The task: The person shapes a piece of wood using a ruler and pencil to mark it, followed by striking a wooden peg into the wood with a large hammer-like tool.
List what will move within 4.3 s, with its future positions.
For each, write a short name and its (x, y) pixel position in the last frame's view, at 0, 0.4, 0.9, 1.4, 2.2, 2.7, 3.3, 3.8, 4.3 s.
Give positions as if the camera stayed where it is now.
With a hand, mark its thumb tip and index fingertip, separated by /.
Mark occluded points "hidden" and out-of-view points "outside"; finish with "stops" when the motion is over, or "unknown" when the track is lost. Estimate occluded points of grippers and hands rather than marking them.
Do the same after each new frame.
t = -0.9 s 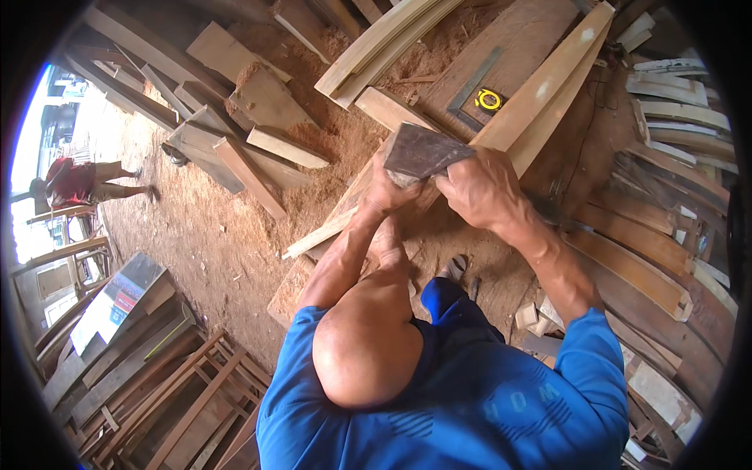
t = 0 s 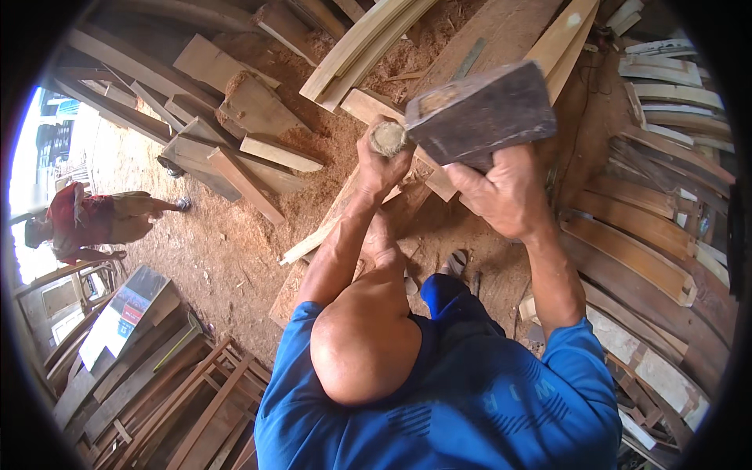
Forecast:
large hammer-like axe with dark metal head: (484, 120) (540, 110) (543, 105) (435, 133) (482, 142) (527, 129) (449, 131) (493, 160) (482, 179)
chisel with round worn handle: (388, 140) (395, 136) (394, 141) (405, 165) (384, 140) (384, 134) (367, 139) (464, 214) (464, 235)
left hand: (414, 134)/(402, 131) (416, 132)/(407, 134) (418, 133)/(405, 141) (427, 164)/(423, 142) (405, 125)/(393, 130) (408, 129)/(402, 133) (391, 128)/(381, 121) (429, 201)/(411, 151) (403, 202)/(405, 188)
right hand: (450, 163)/(444, 141) (484, 146)/(485, 127) (479, 145)/(483, 126) (448, 166)/(451, 152) (452, 177)/(450, 150) (483, 163)/(483, 143) (430, 169)/(432, 154) (470, 182)/(475, 179) (463, 208)/(466, 205)

